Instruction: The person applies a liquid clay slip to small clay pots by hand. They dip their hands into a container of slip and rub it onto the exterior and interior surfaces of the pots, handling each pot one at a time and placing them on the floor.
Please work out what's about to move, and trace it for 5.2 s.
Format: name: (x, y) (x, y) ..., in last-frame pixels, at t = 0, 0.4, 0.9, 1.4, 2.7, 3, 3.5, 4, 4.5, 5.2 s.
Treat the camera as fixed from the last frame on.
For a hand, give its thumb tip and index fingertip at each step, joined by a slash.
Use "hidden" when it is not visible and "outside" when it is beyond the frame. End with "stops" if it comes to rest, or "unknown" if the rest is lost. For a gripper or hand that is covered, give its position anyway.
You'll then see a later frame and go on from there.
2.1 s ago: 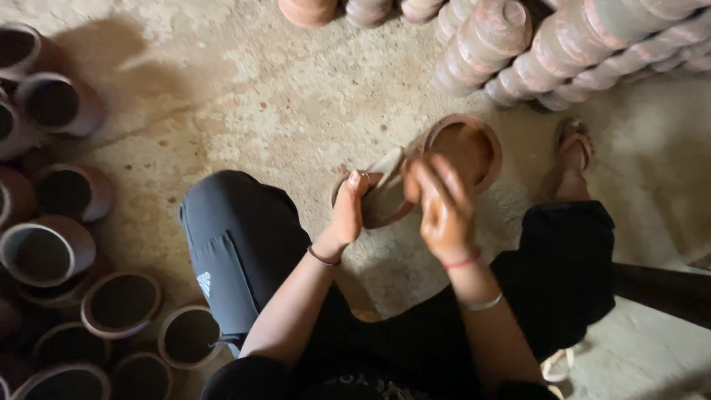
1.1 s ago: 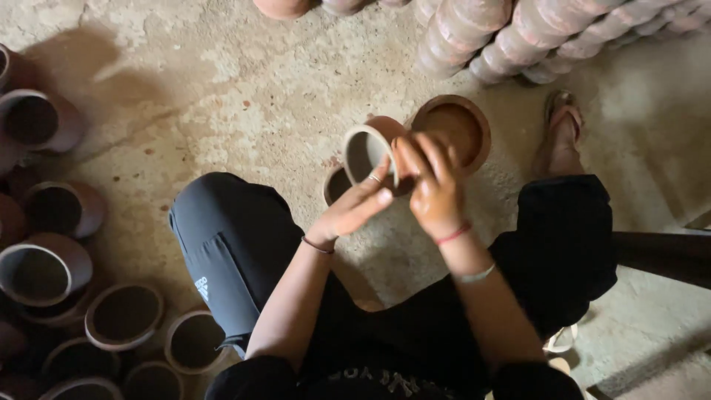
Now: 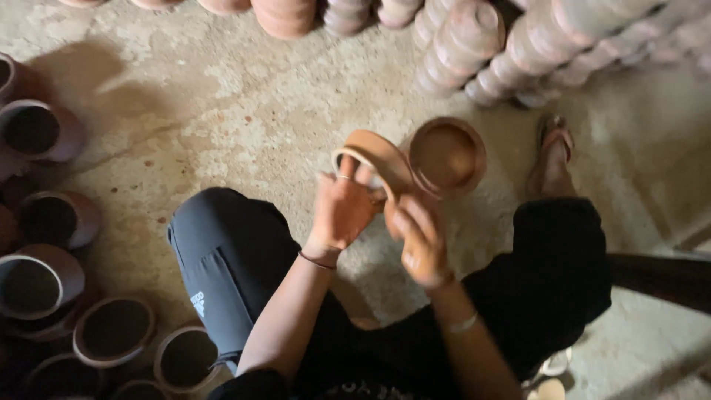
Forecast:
small clay pot: (374, 167) (373, 181) (356, 188) (356, 216) (362, 211) (355, 213) (380, 215) (52, 144) (133, 237) (121, 246)
slip-soaked sponge: (394, 217) (392, 184) (407, 212) (390, 220) (392, 236) (428, 193) (444, 151) (451, 163) (469, 175) (463, 153)
left hand: (322, 169)/(368, 143) (385, 213)/(399, 172) (310, 175)/(339, 170) (345, 176)/(353, 173) (273, 161)/(283, 141) (389, 220)/(383, 224) (384, 226)/(388, 213) (123, 174)/(66, 140) (166, 234)/(163, 237) (220, 61)/(184, 36)
right hand: (409, 225)/(393, 208) (415, 187)/(389, 166) (411, 215)/(414, 199) (384, 221)/(389, 207) (393, 241)/(389, 237) (436, 200)/(428, 186) (437, 164)/(436, 150) (450, 156)/(451, 147) (462, 160)/(465, 156) (460, 152)/(462, 147)

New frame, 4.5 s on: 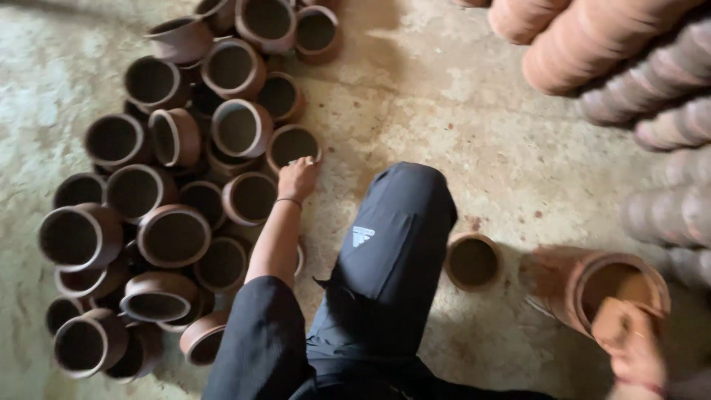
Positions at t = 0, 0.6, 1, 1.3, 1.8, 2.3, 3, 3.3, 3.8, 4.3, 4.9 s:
small clay pot: hidden hidden hidden hidden outside (536, 237) (511, 242) (508, 245) (531, 250) (535, 254) (530, 258)
slip-soaked sponge: (617, 322) (639, 304) (634, 279) (630, 262) (657, 300) (650, 293) (664, 311) (657, 309) (628, 297) (609, 282) (590, 292)
left hand: (315, 166)/(310, 166) (492, 76)/(486, 41) outside outside outside (555, 248)/(534, 220) (523, 230)/(513, 221) (512, 217)/(510, 219) (515, 215)/(530, 215) (519, 218)/(532, 221) (510, 208)/(526, 236)
right hand: (622, 305)/(626, 302) (636, 300)/(641, 297) (649, 300)/(660, 290) (627, 292)/(641, 284) (630, 293)/(648, 286) (645, 286)/(666, 288) (659, 304)/(679, 297) (660, 305)/(666, 297) (602, 309)/(647, 295) (600, 303)/(620, 280) (588, 294)/(603, 278)

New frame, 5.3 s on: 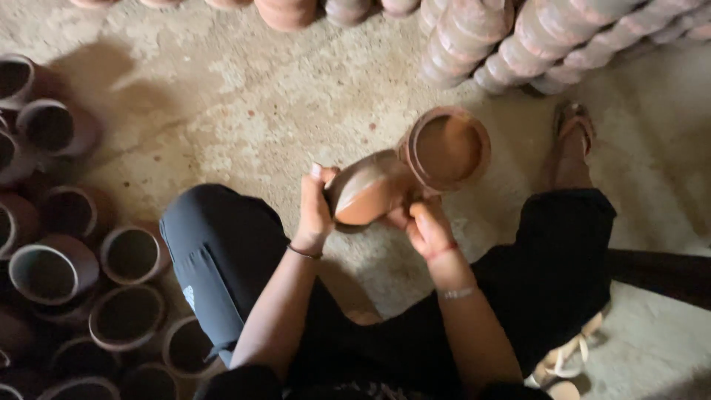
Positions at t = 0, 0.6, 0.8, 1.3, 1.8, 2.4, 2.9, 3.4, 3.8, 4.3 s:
small clay pot: (371, 189) (372, 194) (372, 191) (365, 187) (371, 189) (377, 200) (376, 202) (371, 187) (377, 182) (376, 180)
slip-soaked sponge: (402, 211) (408, 213) (407, 196) (410, 203) (405, 182) (369, 224) (402, 173) (388, 220) (409, 223) (414, 225)
left hand: (324, 170)/(344, 191) (337, 175)/(347, 199) (351, 172)/(353, 186) (317, 165)/(336, 161) (325, 176)/(347, 168) (321, 189)/(368, 186) (342, 197)/(374, 201) (331, 189)/(386, 173) (317, 181)/(378, 170) (330, 187)/(373, 153)
right hand: (407, 202)/(404, 171) (415, 202)/(404, 177) (401, 200)/(403, 179) (416, 202)/(418, 181) (416, 196)/(409, 169) (378, 218)/(369, 214) (410, 191)/(391, 173) (400, 223)/(383, 207) (419, 230)/(399, 209) (422, 225)/(405, 207)

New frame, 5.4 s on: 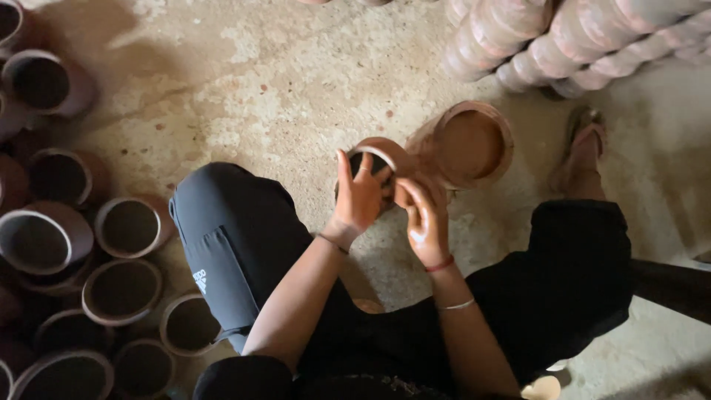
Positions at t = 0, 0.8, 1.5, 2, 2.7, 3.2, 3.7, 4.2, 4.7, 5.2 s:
small clay pot: (375, 169) (368, 191) (368, 191) (368, 191) (368, 191) (367, 189) (430, 207) (311, 144) outside outside
slip-soaked sponge: (404, 193) (400, 177) (367, 189) (409, 207) (392, 226) (487, 176) (448, 186) (412, 219) (417, 197) (456, 145)
left hand: (343, 154)/(374, 146) (314, 145)/(329, 130) (279, 140)/(298, 127) (279, 138)/(300, 126) (309, 140)/(333, 137) (406, 205)/(387, 201) (396, 176)/(432, 187) (233, 146)/(297, 103) outside (92, 286)/(89, 279)
right hand: (410, 198)/(404, 180) (394, 179)/(397, 163) (381, 202)/(362, 179) (408, 216)/(402, 207) (396, 231)/(380, 218) (487, 190)/(483, 175) (453, 196)/(448, 174) (427, 230)/(409, 220) (427, 206)/(417, 193) (468, 156)/(456, 141)

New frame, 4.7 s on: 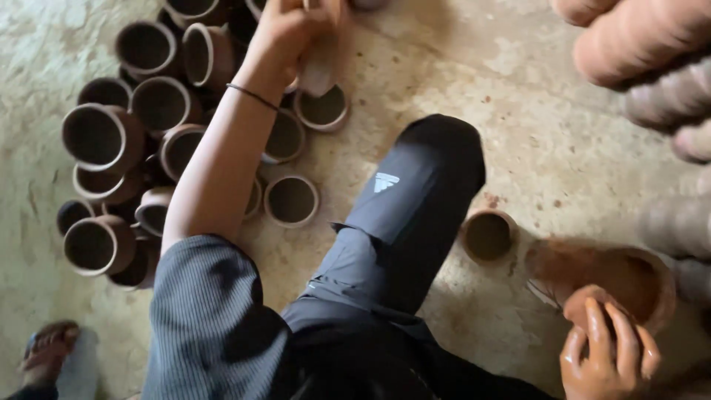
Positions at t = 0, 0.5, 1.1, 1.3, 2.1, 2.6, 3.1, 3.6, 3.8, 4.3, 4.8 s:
small clay pot: (320, 39) (256, 106) (243, 91) (346, 119) stops
small clay pot: hidden hidden hidden hidden hidden outside outside (546, 240) (576, 250) (584, 252) (569, 256)
slip-soaked sponge: (587, 308) (637, 300) (616, 289) (624, 281) hidden hidden (654, 292) (622, 293) (657, 294) (621, 298) (646, 292)
left hand: (326, 14)/(321, 13) (279, 137)/(282, 132) (266, 125)/(242, 87) (311, 98)/(290, 59) outside outside outside (544, 194)/(553, 206) (577, 196)/(583, 211) (577, 208)/(586, 224) (563, 213)/(561, 229)
right hand: (587, 322)/(593, 305) (639, 318)/(642, 298) (612, 290)/(630, 275) (628, 277)/(632, 263) (674, 292)/(679, 289) (658, 292)/(661, 283) (649, 297)/(654, 290) (614, 310)/(641, 288) (642, 319)/(678, 294) (614, 303)/(637, 285) (627, 308)/(660, 295)

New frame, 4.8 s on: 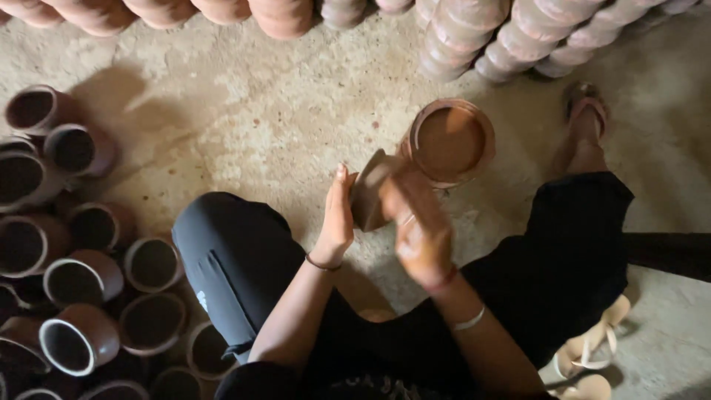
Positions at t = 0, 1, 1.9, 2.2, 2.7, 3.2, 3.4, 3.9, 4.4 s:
small clay pot: (378, 191) (390, 200) (378, 207) (389, 206) (390, 202) (381, 177) (386, 190) (384, 186) (375, 175)
slip-soaked sponge: (392, 194) (431, 206) (411, 202) (432, 199) (397, 214) (408, 192) (408, 236) (414, 232) (406, 217)
left hand: (337, 178)/(358, 180) (368, 181)/(371, 200) (352, 186)/(364, 188) (370, 189)/(376, 201) (341, 174)/(398, 189) (339, 187)/(400, 172) (316, 185)/(382, 173) (338, 181)/(383, 176) (311, 180)/(365, 165)
right hand: (401, 211)/(393, 192) (428, 207)/(427, 185) (416, 210)/(414, 186) (425, 207)/(431, 180) (410, 219)/(396, 204) (422, 208)/(406, 186) (413, 237)/(399, 221) (418, 233)/(404, 216) (410, 216)/(394, 198)

